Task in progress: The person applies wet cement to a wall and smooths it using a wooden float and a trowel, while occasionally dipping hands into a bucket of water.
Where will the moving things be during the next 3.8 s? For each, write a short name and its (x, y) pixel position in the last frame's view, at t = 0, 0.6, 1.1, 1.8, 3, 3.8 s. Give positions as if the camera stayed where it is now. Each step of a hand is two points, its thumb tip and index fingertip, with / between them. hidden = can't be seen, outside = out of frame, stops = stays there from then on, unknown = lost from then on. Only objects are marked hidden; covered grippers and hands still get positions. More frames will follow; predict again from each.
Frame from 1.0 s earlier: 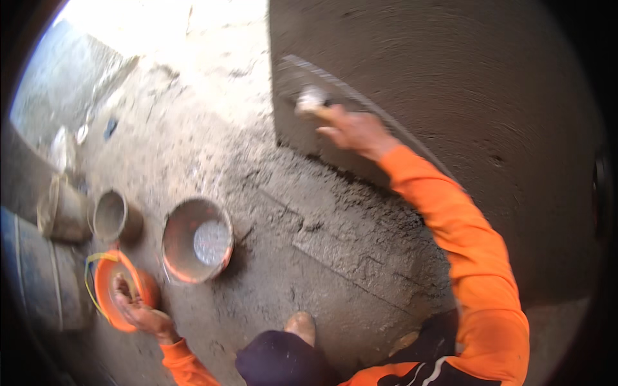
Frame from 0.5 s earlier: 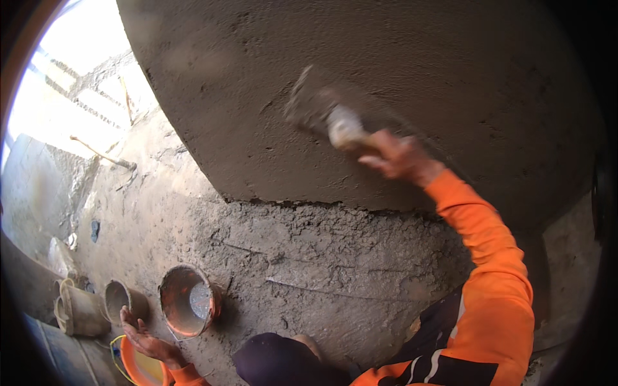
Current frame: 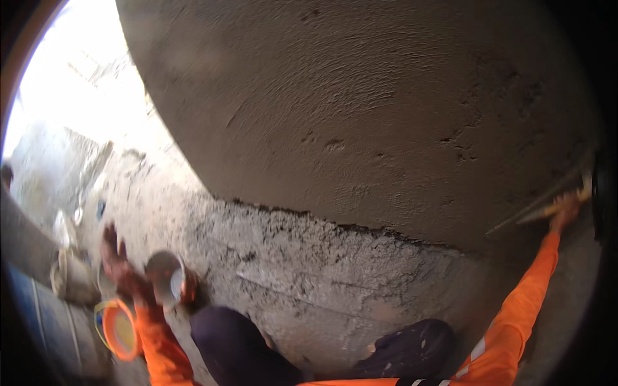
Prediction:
long wooden float: (555, 198) (337, 93) (213, 128) (529, 92) (358, 253) (375, 233)
pointed metal trowel: hidden hidden hidden hidden (426, 344) (392, 312)
left hand: (111, 255)/(110, 228) (106, 274)/(108, 252) (114, 275)/(118, 259) (190, 191)/(206, 175) (369, 254)/(364, 258) (373, 274)/(355, 274)
right hand: (570, 197)/(567, 192) (309, 90)/(326, 83) (188, 153)/(197, 136) (550, 49)/(550, 55) (401, 364)/(406, 367) (413, 326)/(416, 316)

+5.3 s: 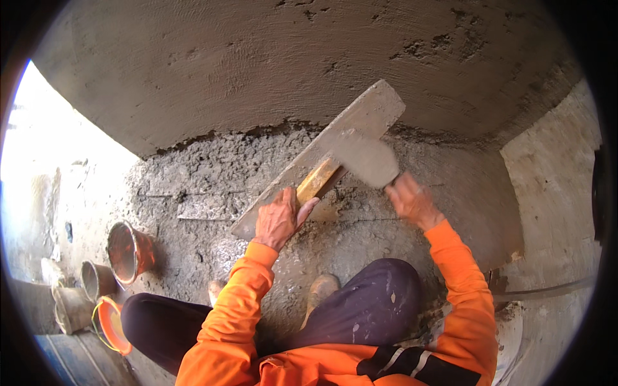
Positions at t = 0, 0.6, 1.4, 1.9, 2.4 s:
long wooden float: (319, 162) (201, 150) (218, 160) (192, 179) (213, 183)
pointed metal trowel: (369, 161) (365, 207) (325, 214) (329, 224) (234, 126)
left hand: (314, 202)/(290, 201) (205, 158)/(221, 161) (217, 155)/(227, 178) (179, 179)/(198, 187) (207, 195)/(222, 203)
right hand: (396, 186)/(402, 181) (381, 239)/(385, 231) (367, 202)/(350, 189) (356, 219)/(355, 210) (270, 151)/(273, 142)

